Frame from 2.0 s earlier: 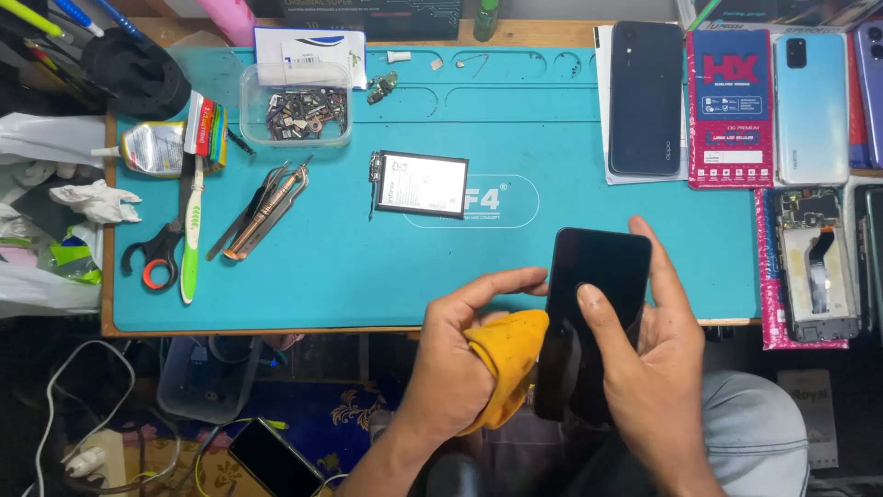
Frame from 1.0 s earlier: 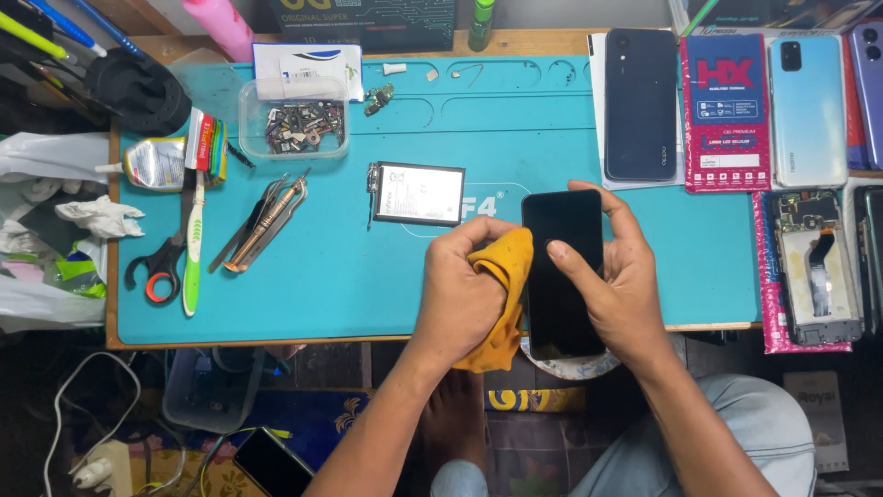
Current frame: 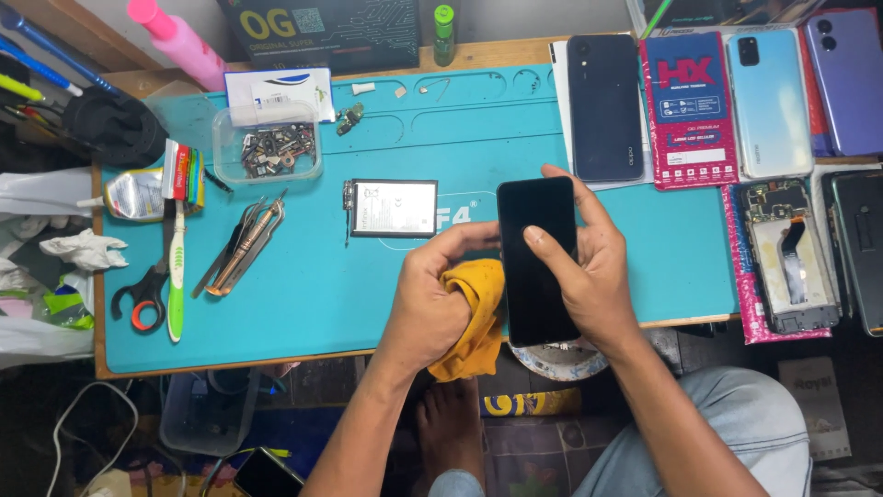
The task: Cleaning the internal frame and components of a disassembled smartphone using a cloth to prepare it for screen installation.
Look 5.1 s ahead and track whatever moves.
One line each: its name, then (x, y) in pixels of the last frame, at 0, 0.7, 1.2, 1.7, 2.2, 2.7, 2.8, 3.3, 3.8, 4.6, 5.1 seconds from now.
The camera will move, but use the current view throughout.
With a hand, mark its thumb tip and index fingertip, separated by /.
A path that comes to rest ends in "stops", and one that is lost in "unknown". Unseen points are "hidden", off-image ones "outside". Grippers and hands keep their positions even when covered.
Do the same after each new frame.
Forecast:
black smartphone: (539, 261) (536, 250) (542, 246) (551, 300) (555, 311) (558, 322) (556, 325) (560, 307) (535, 300) (535, 319) (533, 331)
yellow cloth: (472, 318) (452, 304) (469, 299) (477, 293) (480, 329) (480, 324) (475, 317) (451, 322) (448, 336) (444, 340) (461, 345)
left hand: (488, 274)/(510, 217) (464, 245)/(478, 231) (497, 244)/(503, 194) (492, 253)/(507, 233) (509, 281)/(521, 257) (507, 286)/(517, 261) (503, 271)/(510, 269) (470, 279)/(458, 268) (458, 280)/(468, 271) (451, 304)/(448, 273) (480, 294)/(480, 260)
right hand: (531, 229)/(548, 167) (559, 209)/(559, 156) (561, 209)/(555, 156) (554, 259)/(558, 195) (553, 268)/(562, 203) (552, 280)/(563, 211) (548, 283)/(557, 216) (554, 286)/(581, 196) (500, 310)/(492, 304) (511, 326)/(531, 223) (513, 306)/(532, 220)

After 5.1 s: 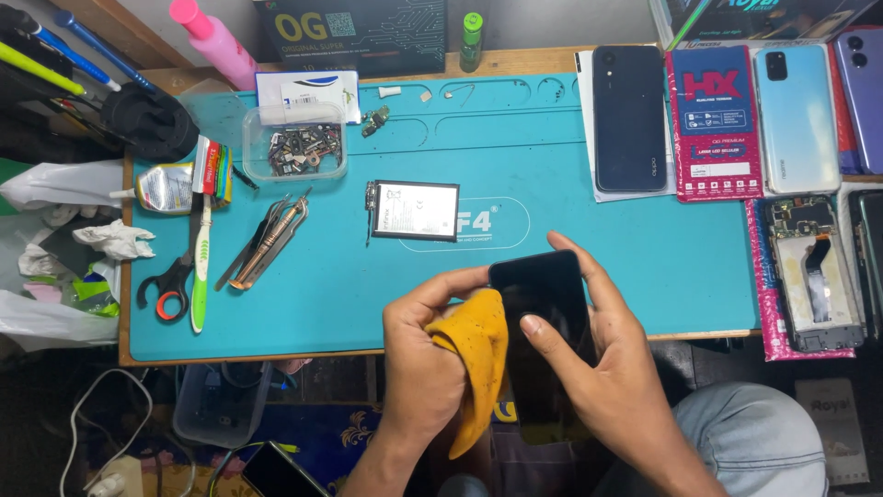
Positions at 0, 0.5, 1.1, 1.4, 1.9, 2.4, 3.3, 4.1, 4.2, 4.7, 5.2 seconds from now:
black smartphone: (548, 345) (579, 364) (613, 260) (608, 267) (611, 267) (616, 270) (603, 271) (653, 281) (639, 285) (629, 280) (622, 289)
yellow cloth: (475, 356) (471, 357) (539, 385) (510, 359) (509, 375) (494, 366) (488, 362) (414, 401) (398, 378) (442, 353) (442, 353)
left hand: (495, 306)/(496, 272) (493, 319)/(513, 295) (564, 355)/(531, 304) (522, 315)/(516, 300) (521, 329)/(516, 301) (503, 307)/(504, 288) (528, 321)/(521, 326) (355, 417)/(366, 400) (366, 384)/(378, 351) (444, 385)/(458, 398) (473, 406)/(472, 380)
right hand: (529, 320)/(550, 234) (543, 338)/(525, 255) (629, 244)/(641, 206) (620, 251)/(651, 207) (625, 248)/(656, 205) (626, 258)/(681, 218) (605, 247)/(611, 215) (670, 262)/(673, 227) (659, 266)/(654, 230) (707, 262)/(636, 216) (712, 270)/(626, 226)

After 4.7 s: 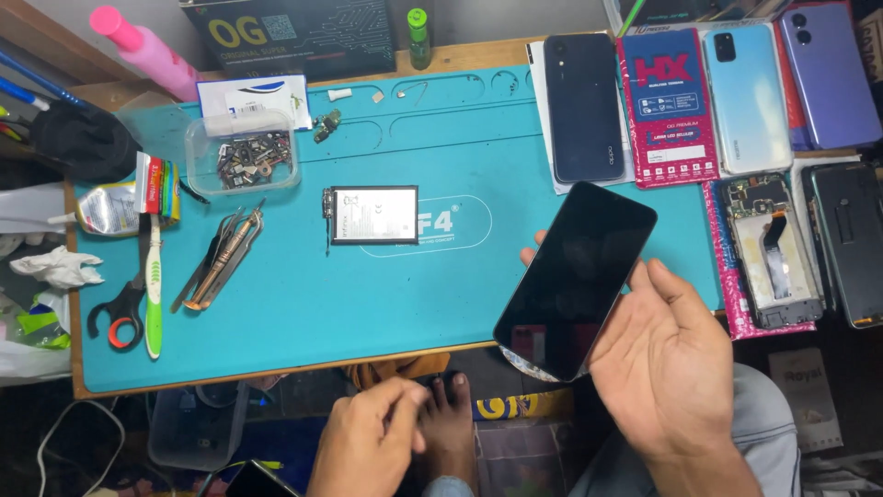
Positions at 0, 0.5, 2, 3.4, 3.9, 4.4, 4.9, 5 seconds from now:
black smartphone: (575, 282) (567, 292) (597, 285) (669, 233) (641, 223) (653, 215) (674, 195) (664, 195)
left hand: (414, 394)/(430, 406) (455, 408)/(452, 381) (547, 421)/(537, 371) (559, 317)/(563, 328) (543, 287)/(545, 300) (544, 284)/(535, 301) (534, 295)/(550, 269) (570, 276)/(561, 300)
right hand: (649, 258)/(579, 215) (652, 268)/(568, 226) (686, 249)/(595, 218) (643, 265)/(726, 197) (605, 260)/(682, 196) (622, 249)/(717, 196) (660, 221)/(762, 172) (647, 222)/(743, 167)

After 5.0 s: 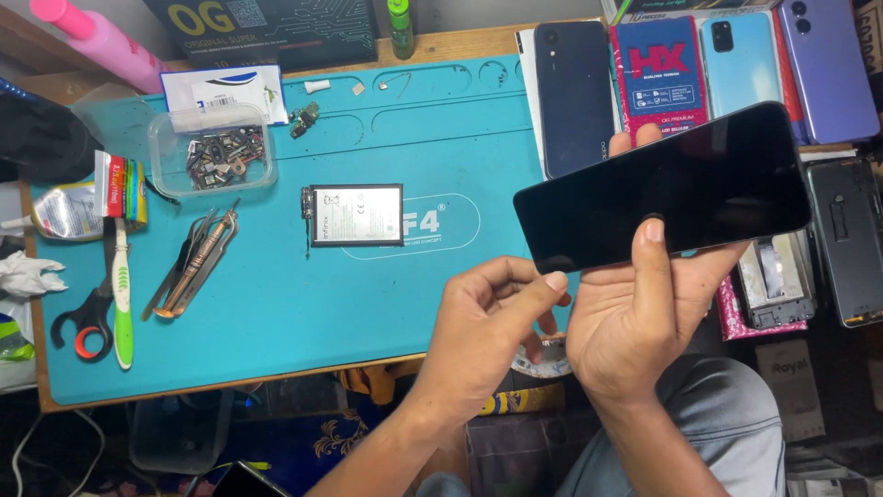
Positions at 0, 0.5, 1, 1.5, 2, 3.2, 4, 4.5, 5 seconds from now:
black smartphone: (662, 193) (552, 268) (551, 268) (552, 269) (548, 277) (554, 292) (552, 287) (555, 283) (557, 268)
left hand: (564, 277)/(554, 301) (464, 209)/(475, 207) (470, 221)/(488, 224) (468, 220)/(485, 226) (463, 236)/(458, 254) (478, 232)/(490, 242) (493, 248)/(495, 221) (479, 236)/(499, 251) (529, 325)/(515, 233)
right hand: (645, 223)/(745, 164) (668, 272)/(588, 226) (566, 290)/(570, 228) (567, 294)/(576, 228) (560, 302)/(562, 243) (567, 303)/(568, 248) (567, 302)/(569, 245) (568, 296)/(570, 240) (572, 280)/(573, 228)

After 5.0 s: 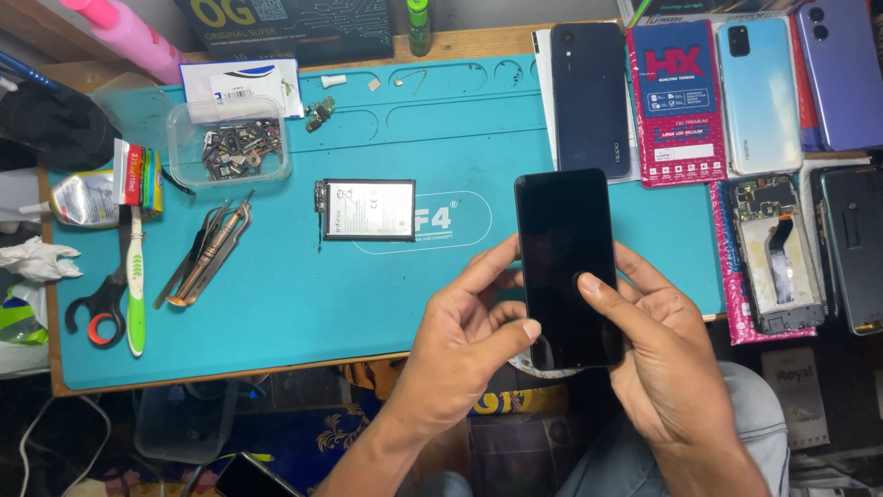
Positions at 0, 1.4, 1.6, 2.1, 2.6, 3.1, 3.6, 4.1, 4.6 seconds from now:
black smartphone: (568, 269) (570, 274) (554, 302) (570, 307) (575, 304) (570, 302) (571, 299) (575, 300) (576, 306)
left hand: (540, 326)/(528, 234) (477, 273)/(482, 280) (445, 244)/(477, 260) (475, 268)/(484, 267) (387, 232)/(398, 294) (446, 251)/(450, 264) (482, 272)/(474, 258) (465, 261)/(477, 256) (453, 264)/(461, 272)
right hand: (584, 282)/(585, 230) (654, 257)/(611, 229) (594, 306)/(594, 281) (606, 306)/(596, 270) (613, 308)/(615, 264) (606, 311)/(608, 269) (609, 310)/(614, 273) (612, 312)/(621, 266) (601, 320)/(621, 286)

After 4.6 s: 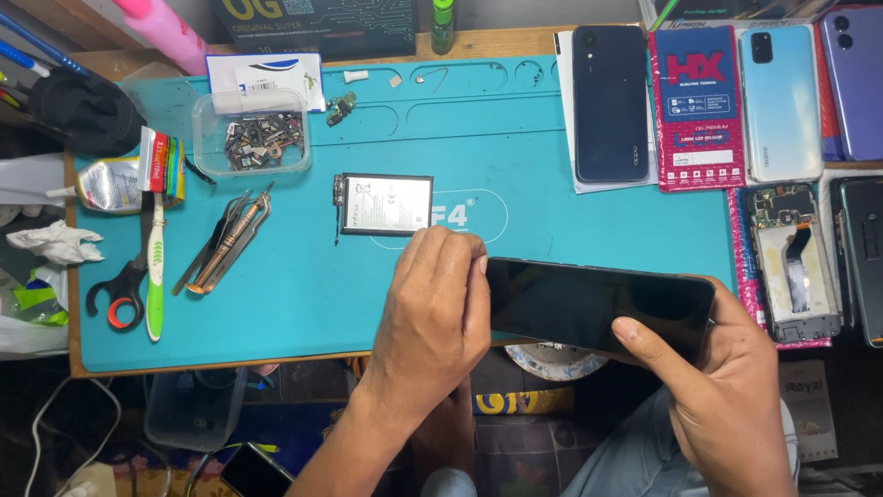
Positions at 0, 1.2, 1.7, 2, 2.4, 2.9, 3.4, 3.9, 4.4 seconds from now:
black smartphone: (597, 306) (556, 365) (559, 356) (566, 345) (560, 346) (557, 338) (572, 334) (566, 321) (589, 287)
left hand: (475, 260)/(483, 268) (502, 269)/(516, 277) (476, 276)/(520, 265) (488, 281)/(503, 274) (485, 284)/(494, 281) (479, 283)/(473, 301) (507, 260)/(517, 290) (525, 308)/(526, 246) (533, 367)/(514, 269)
right hand: (621, 322)/(642, 289) (568, 369)/(559, 300) (575, 357)/(562, 292) (579, 356)/(575, 287) (575, 362)/(576, 294) (573, 364)/(574, 290) (585, 345)/(581, 276) (583, 331)/(589, 263) (611, 301)/(627, 238)

